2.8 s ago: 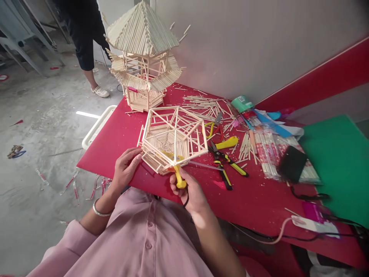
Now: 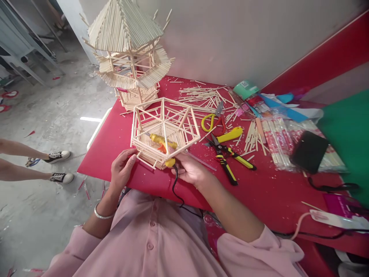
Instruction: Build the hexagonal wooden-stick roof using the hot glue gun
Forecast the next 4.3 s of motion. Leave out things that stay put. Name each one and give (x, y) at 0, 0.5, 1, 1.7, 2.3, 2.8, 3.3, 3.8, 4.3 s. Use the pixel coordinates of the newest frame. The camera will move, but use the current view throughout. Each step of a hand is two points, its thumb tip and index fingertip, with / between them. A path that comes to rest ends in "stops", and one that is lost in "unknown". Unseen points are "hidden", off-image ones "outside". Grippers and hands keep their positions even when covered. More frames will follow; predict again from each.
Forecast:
yellow hot glue gun: (164, 145) (165, 141) (162, 137) (156, 133) (155, 132) (157, 135) (175, 141) (177, 149) (180, 150)
left hand: (135, 155)/(137, 152) (137, 157)/(139, 154) (139, 157)/(140, 154) (141, 158)/(139, 152) (141, 158)/(139, 153) (142, 158)/(140, 153) (141, 158)/(140, 153) (141, 159)/(140, 153) (139, 157)/(138, 152)
right hand: (165, 150)/(168, 151) (171, 150)/(170, 149) (162, 142)/(166, 144) (154, 136)/(154, 140) (153, 138)/(154, 138) (158, 135)/(157, 140) (182, 145)/(182, 151) (181, 161)/(179, 165) (173, 162)/(175, 163)

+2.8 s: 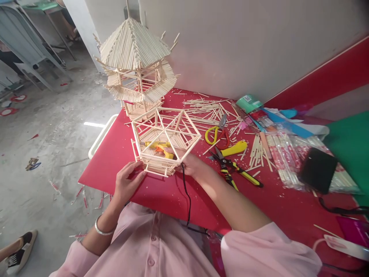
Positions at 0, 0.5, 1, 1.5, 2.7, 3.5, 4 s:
yellow hot glue gun: (161, 147) (180, 155) (182, 164) (185, 165) (174, 176) (181, 164) (179, 161)
hexagonal wooden-stick frame: (162, 142) (162, 141) (164, 143) (166, 144) (167, 148) stops
left hand: (145, 170)/(143, 165) (145, 170)/(143, 165) (145, 171)/(143, 164) (142, 169)/(141, 163) (135, 168)/(139, 162) (138, 168)/(140, 165) (138, 168)/(140, 165)
right hand: (162, 147)/(161, 152) (187, 160)/(186, 166) (186, 177)/(183, 180) (179, 179)/(179, 178) (167, 193)/(172, 189) (180, 179)/(178, 171) (178, 178)/(175, 171)

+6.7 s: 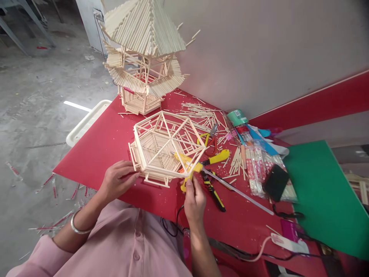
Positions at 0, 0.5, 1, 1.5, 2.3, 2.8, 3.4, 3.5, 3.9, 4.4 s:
yellow hot glue gun: (189, 167) (188, 168) (190, 176) (198, 179) (182, 179) (182, 180) (176, 172) (178, 172) (200, 187) (208, 199)
left hand: (138, 172)/(140, 172) (138, 172)/(141, 172) (138, 173)/(140, 173) (139, 173)/(140, 172) (139, 172)/(140, 172) (139, 171)/(140, 171) (138, 169)/(139, 169) (136, 168)/(139, 169) (125, 163)/(130, 160) (129, 162)/(135, 159)
right hand: (189, 181)/(185, 176) (188, 183)/(186, 175) (193, 191)/(191, 182) (199, 192)/(196, 182) (187, 189)/(180, 188) (186, 186)/(182, 194) (182, 181)/(174, 182) (184, 182)/(177, 183) (206, 198)/(201, 199) (218, 221)/(206, 212)

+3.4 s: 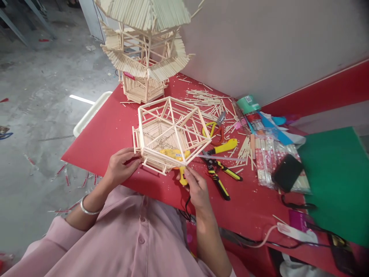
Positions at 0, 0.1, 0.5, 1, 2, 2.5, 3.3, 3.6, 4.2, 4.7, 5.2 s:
yellow hot glue gun: (180, 160) (182, 160) (204, 176) (212, 187) (187, 193) (200, 186) (190, 186) (170, 189) (171, 186) (155, 180) (161, 178)
left hand: (141, 157)/(142, 157) (139, 156)/(142, 157) (129, 151)/(133, 149) (132, 150)/(138, 148) (143, 168)/(146, 165) (141, 169)/(148, 164) (143, 173)/(150, 166) (144, 174)/(151, 168) (136, 162)/(141, 160) (129, 146)/(130, 134) (135, 149)/(138, 136)
right hand: (185, 169)/(178, 171) (188, 170)/(180, 172) (210, 185)/(205, 187) (222, 207)/(210, 199) (187, 207)/(187, 198) (198, 203)/(197, 195) (190, 203)/(190, 192) (176, 202)/(176, 189) (176, 197)/(176, 184) (162, 191)/(162, 179) (165, 191)/(166, 177)

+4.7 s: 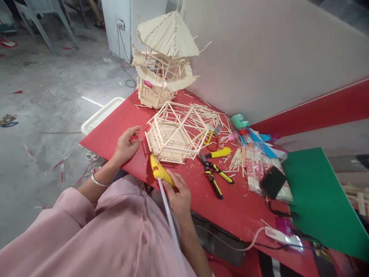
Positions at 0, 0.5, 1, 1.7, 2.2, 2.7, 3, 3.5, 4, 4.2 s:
yellow hot glue gun: (159, 171) (165, 170) (173, 186) (174, 184) (187, 185) (178, 183) (179, 181) (187, 184) (198, 193) (190, 190)
hexagonal wooden-stick frame: (174, 134) (175, 133) (176, 136) (174, 139) (177, 139) (176, 140) (175, 140) (180, 143) (183, 148) (184, 148)
left hand: (140, 140)/(141, 130) (144, 143)/(148, 133) (134, 138)/(139, 134) (150, 152)/(153, 154) (160, 160)/(160, 162) (151, 156)/(154, 155) (151, 156)/(155, 155) (156, 166)/(160, 163) (155, 146)/(155, 144) (158, 151)/(159, 147)
right hand: (165, 181)/(165, 170) (168, 180)/(170, 169) (178, 197)/(178, 185) (179, 198)/(180, 187) (189, 202)/(193, 190) (181, 196)/(184, 186) (182, 196)/(185, 185) (187, 198)/(186, 187) (199, 210)/(191, 198) (191, 209)/(185, 195)

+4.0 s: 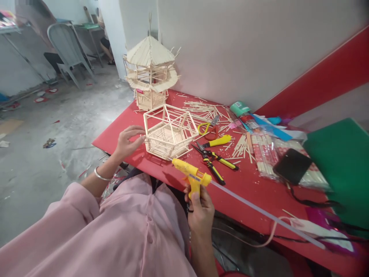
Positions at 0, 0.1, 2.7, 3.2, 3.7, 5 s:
yellow hot glue gun: (193, 176) (184, 174) hidden (214, 119) hidden (218, 106)
hexagonal wooden-stick frame: (168, 133) (168, 133) (155, 117) (154, 114) (157, 118) (159, 122)
left hand: (145, 135)/(146, 135) (147, 138)/(149, 137) (159, 96)/(157, 96) (162, 99)/(159, 103) (164, 102)/(162, 106) (164, 114)/(152, 117)
right hand: (192, 191)/(188, 184) (184, 189)/(181, 181) unknown

